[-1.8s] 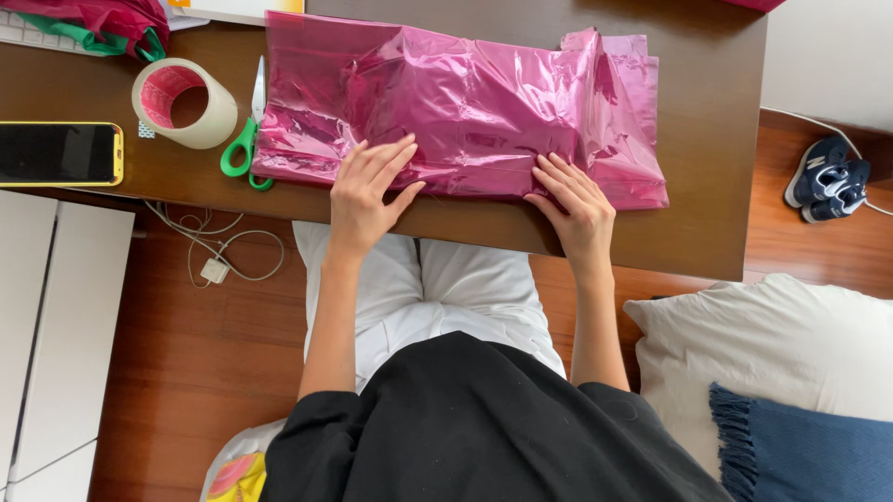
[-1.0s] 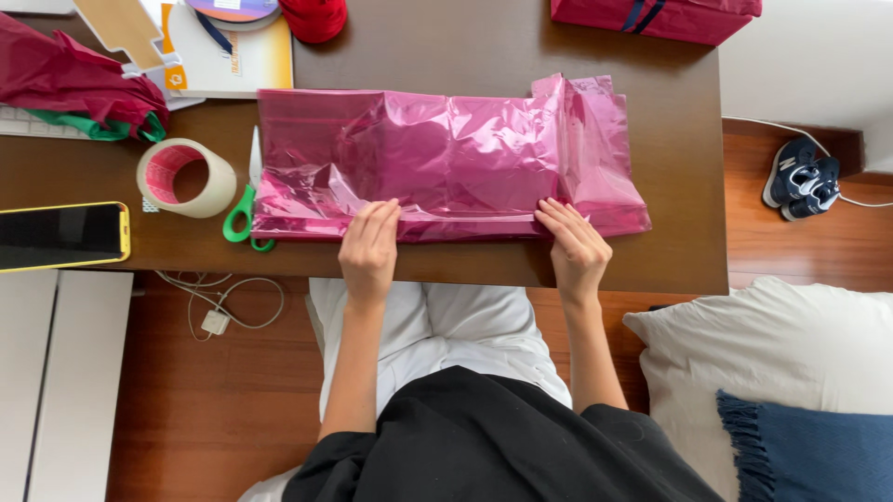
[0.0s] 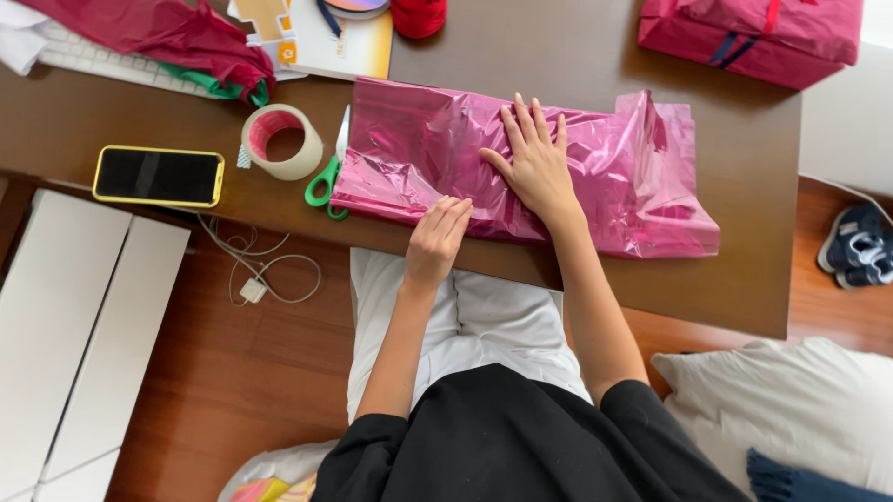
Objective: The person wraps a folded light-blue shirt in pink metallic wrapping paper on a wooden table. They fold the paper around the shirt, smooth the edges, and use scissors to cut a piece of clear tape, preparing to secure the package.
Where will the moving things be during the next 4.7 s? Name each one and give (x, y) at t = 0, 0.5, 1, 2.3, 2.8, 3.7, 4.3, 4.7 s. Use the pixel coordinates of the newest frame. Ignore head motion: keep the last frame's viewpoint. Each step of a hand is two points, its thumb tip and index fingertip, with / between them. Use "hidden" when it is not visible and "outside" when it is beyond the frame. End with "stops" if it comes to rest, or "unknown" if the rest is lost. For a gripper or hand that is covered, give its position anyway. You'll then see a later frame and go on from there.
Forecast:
pink metallic wrapping paper around shirt: (519, 170) (515, 167) (517, 164) (526, 171) (525, 168) (536, 162) stops
green-handled scissors: (336, 165) (336, 165) (336, 165) (336, 165) (336, 165) (336, 165) (330, 183) (337, 183)
left hand: (465, 219)/(468, 205) (419, 79)/(409, 62) (443, 86)/(435, 86) (525, 218)/(532, 176) (478, 223)/(499, 195) (409, 205)/(396, 179) (338, 227)/(329, 213) (348, 201)/(336, 175)
right hand: (485, 151)/(512, 104) (473, 153)/(499, 103) (473, 153)/(500, 103) (574, 227)/(582, 199) (574, 238)/(579, 217) (565, 242)/(603, 206) (568, 239)/(599, 204) (559, 244)/(588, 206)

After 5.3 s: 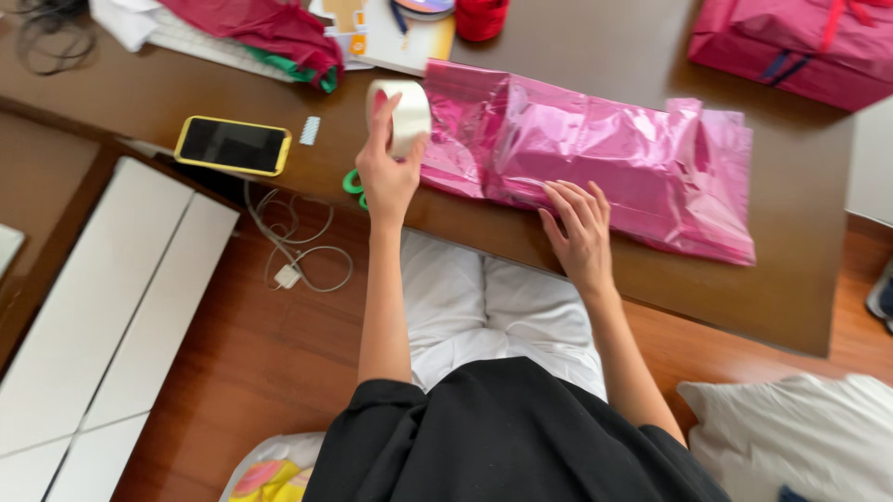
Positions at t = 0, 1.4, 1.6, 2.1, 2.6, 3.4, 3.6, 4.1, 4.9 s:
roll of clear tape: (399, 117) (519, 217) (521, 218) (533, 226) (531, 243) (525, 266) (522, 268) (466, 238) (355, 239)
left hand: (422, 140)/(399, 103) (532, 222)/(527, 191) (533, 226)/(532, 194) (548, 230)/(539, 194) (535, 232)/(543, 212) (526, 254)/(542, 224) (526, 253)/(543, 222) (471, 227)/(471, 201) (351, 217)/(340, 200)
right hand: (545, 208)/(553, 181) (537, 207)/(541, 204) (542, 204)/(544, 201) (555, 201)/(557, 200) (562, 195)/(561, 194) (550, 216)/(554, 210) (554, 217)/(560, 188) (644, 222)/(631, 159) (382, 235)/(370, 193)

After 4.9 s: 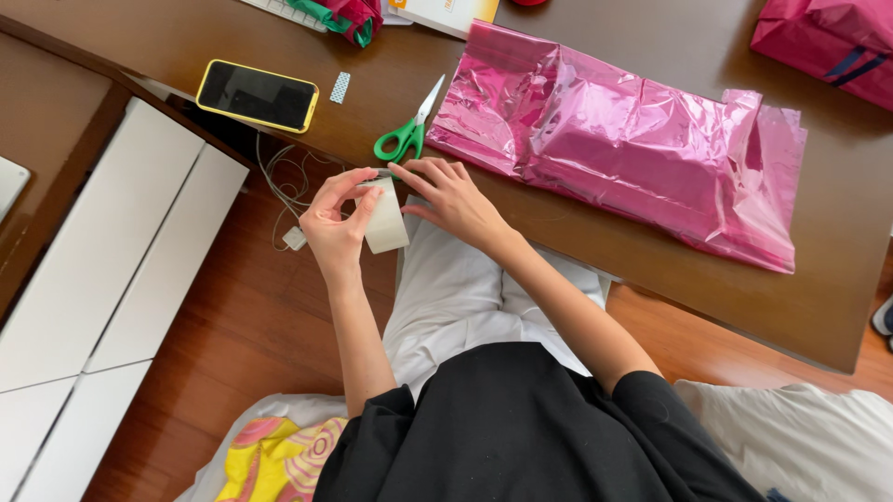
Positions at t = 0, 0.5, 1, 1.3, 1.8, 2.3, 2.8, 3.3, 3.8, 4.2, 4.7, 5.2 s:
green-handled scissors: (416, 125) (440, 153) (522, 205) (588, 242) (620, 277) (614, 277) (648, 210) (652, 234) (625, 240) (608, 240) (590, 249) (565, 259)
roll of clear tape: (382, 215) (384, 217) (491, 233) (525, 226) (551, 243) (551, 251) (391, 137) (348, 115) (350, 120) (372, 123) stops
left hand: (379, 191)/(369, 172) (385, 194)/(375, 175) (491, 208)/(493, 184) (532, 208)/(537, 184) (557, 233)/(570, 216) (557, 236)/(572, 219) (432, 138)/(440, 106) (388, 119)/(399, 98) (378, 123)/(404, 98) (397, 116)/(405, 53) (578, 236)/(561, 137) (564, 207)/(569, 182)
right hand: (407, 212)/(399, 167) (444, 194)/(463, 185) (536, 228)/(546, 206) (606, 268)/(610, 230) (617, 323)/(611, 268) (620, 321)/(608, 264) (622, 248)/(691, 190) (675, 290)/(596, 229) (664, 294)/(570, 239) (643, 292)/(556, 241) (626, 299)/(538, 255) (604, 301)/(521, 273)

